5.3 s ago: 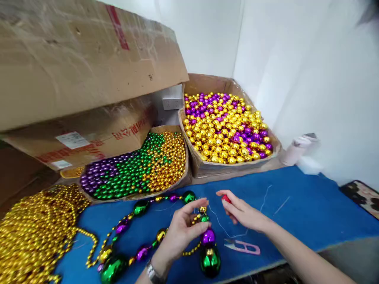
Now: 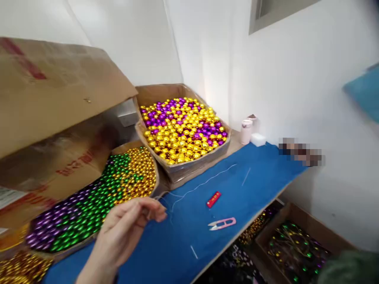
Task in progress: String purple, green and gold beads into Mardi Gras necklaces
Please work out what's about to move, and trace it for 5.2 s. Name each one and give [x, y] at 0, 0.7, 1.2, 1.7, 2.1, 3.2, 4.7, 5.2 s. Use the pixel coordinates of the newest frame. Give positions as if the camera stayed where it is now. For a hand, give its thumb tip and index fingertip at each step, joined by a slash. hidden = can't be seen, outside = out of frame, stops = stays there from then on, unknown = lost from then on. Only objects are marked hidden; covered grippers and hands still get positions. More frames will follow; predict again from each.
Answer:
white string: [198, 186] [168, 206] [176, 202] [172, 203] [167, 204] [163, 209] [158, 212] [155, 212]

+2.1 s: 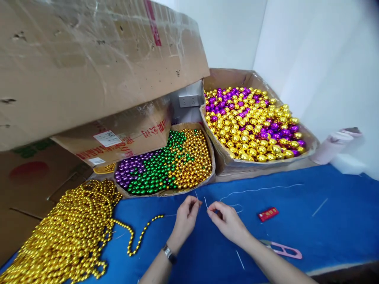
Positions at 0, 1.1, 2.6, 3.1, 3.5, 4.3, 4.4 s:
white string: [234, 193] [230, 197] [231, 199] [231, 198] [233, 198] [233, 201] [233, 202]
long gold bead strand: [133, 248] [133, 253] [137, 252] [137, 253] [138, 252] [138, 234] [132, 244]
left hand: [198, 202]/[200, 206] [201, 217]/[202, 221] [199, 226]/[200, 235] [199, 223]/[202, 230] [201, 225]/[205, 230] [190, 229]/[194, 227] [189, 233]/[192, 221]
right hand: [211, 211]/[209, 215] [207, 223]/[204, 223] [206, 223]/[203, 225] [206, 228]/[200, 223] [207, 225]/[201, 229] [202, 221]/[194, 212] [200, 225]/[189, 220]

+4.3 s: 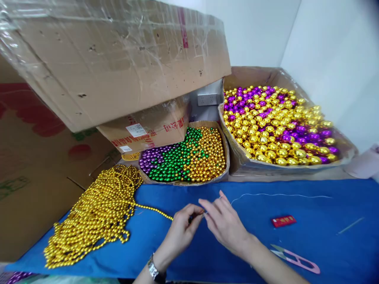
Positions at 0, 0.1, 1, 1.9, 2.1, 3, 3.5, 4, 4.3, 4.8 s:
pink thread snips: [297, 260] [297, 260] [297, 260] [297, 260] [297, 260] [297, 260] [297, 260] [297, 260] [297, 251] [237, 216]
white string: [246, 195] [246, 196] [236, 198] [238, 201] [237, 201] [247, 197] [291, 193] [261, 202] [240, 209] [223, 212]
long gold bead strand: [157, 211] [151, 218] [144, 252] [136, 251] [135, 250] [143, 211] [148, 207] [153, 204] [155, 202] [147, 205]
short gold bead strand: hidden hidden [206, 255] [205, 258] [204, 257] [208, 208] [235, 206] [278, 193] [290, 195] [290, 195]
left hand: [201, 216]/[205, 215] [201, 219]/[203, 209] [161, 258]/[163, 256] [152, 255]/[155, 258] [153, 255]/[156, 259] [166, 211]/[165, 218] unknown
right hand: [213, 210]/[206, 201] [211, 214]/[201, 208] [253, 251]/[263, 260] [254, 258]/[264, 264] [254, 258]/[264, 265] [180, 218]/[177, 205] [241, 187]/[239, 184] [303, 199]/[302, 192] [296, 261]/[288, 248] [230, 220]/[229, 213]

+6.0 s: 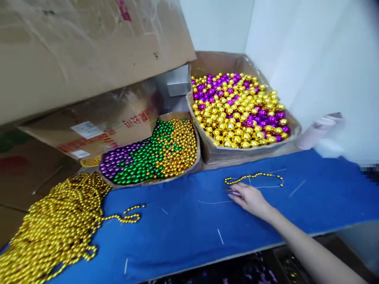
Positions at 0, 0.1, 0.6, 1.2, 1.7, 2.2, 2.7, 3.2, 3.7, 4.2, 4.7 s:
pink thread snips: [235, 192] [234, 199] [242, 235] [359, 268] [312, 245] [315, 233] [302, 227] [296, 231] [297, 211] stops
long metal beading needle: [297, 188] [297, 188] [297, 188] [297, 188] [297, 188] [297, 188] [297, 188] [297, 188] [297, 188] [270, 189] [249, 201]
white string: [261, 187] [261, 187] [261, 187] [262, 205] [268, 203] [273, 203] [272, 201] [273, 201] [261, 183] [252, 190] [254, 193]
short gold bead strand: [255, 176] [255, 176] [255, 176] [255, 176] [255, 176] [255, 176] [255, 176] [255, 176] [256, 179] [244, 180] [246, 181]
right hand: [232, 196]/[230, 192] [231, 200]/[230, 195] [237, 230]/[230, 230] [339, 258]/[333, 262] [301, 245]/[290, 236] [303, 234]/[294, 226] [296, 232]/[285, 221] [295, 238]/[286, 234] [296, 197]/[291, 189] [281, 193]/[274, 189] [264, 205]/[255, 205]

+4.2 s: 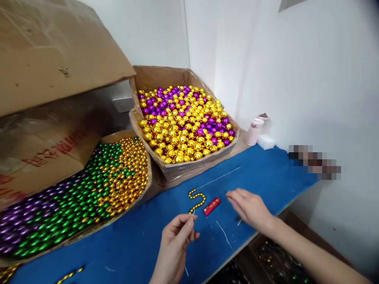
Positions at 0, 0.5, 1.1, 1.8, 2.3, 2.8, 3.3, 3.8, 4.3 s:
long metal beading needle: [228, 196] [206, 221] [205, 222] [204, 225] [201, 226] [200, 216] [218, 60] [178, 113] [125, 114]
white string: [195, 216] [197, 220] [197, 221] [197, 221] [197, 223] [190, 215] [177, 173] [181, 210] [123, 200]
short gold bead strand: [198, 199] [197, 201] [197, 201] [197, 201] [197, 201] [197, 201] [199, 185] [197, 193] [197, 193]
left hand: [194, 219]/[197, 219] [198, 228]/[200, 227] [197, 230]/[200, 228] [198, 229]/[201, 228] [198, 224]/[199, 224] [191, 209]/[192, 216] [171, 177]/[172, 185] [177, 216]/[178, 225] [93, 197]/[96, 199]
right hand: [233, 200]/[228, 198] [213, 226]/[207, 227] [212, 227]/[207, 229] [210, 229]/[205, 233] [208, 231]/[202, 234] [204, 221]/[195, 216] [197, 96]/[196, 108] [168, 127]/[169, 134] [109, 155]/[98, 162]

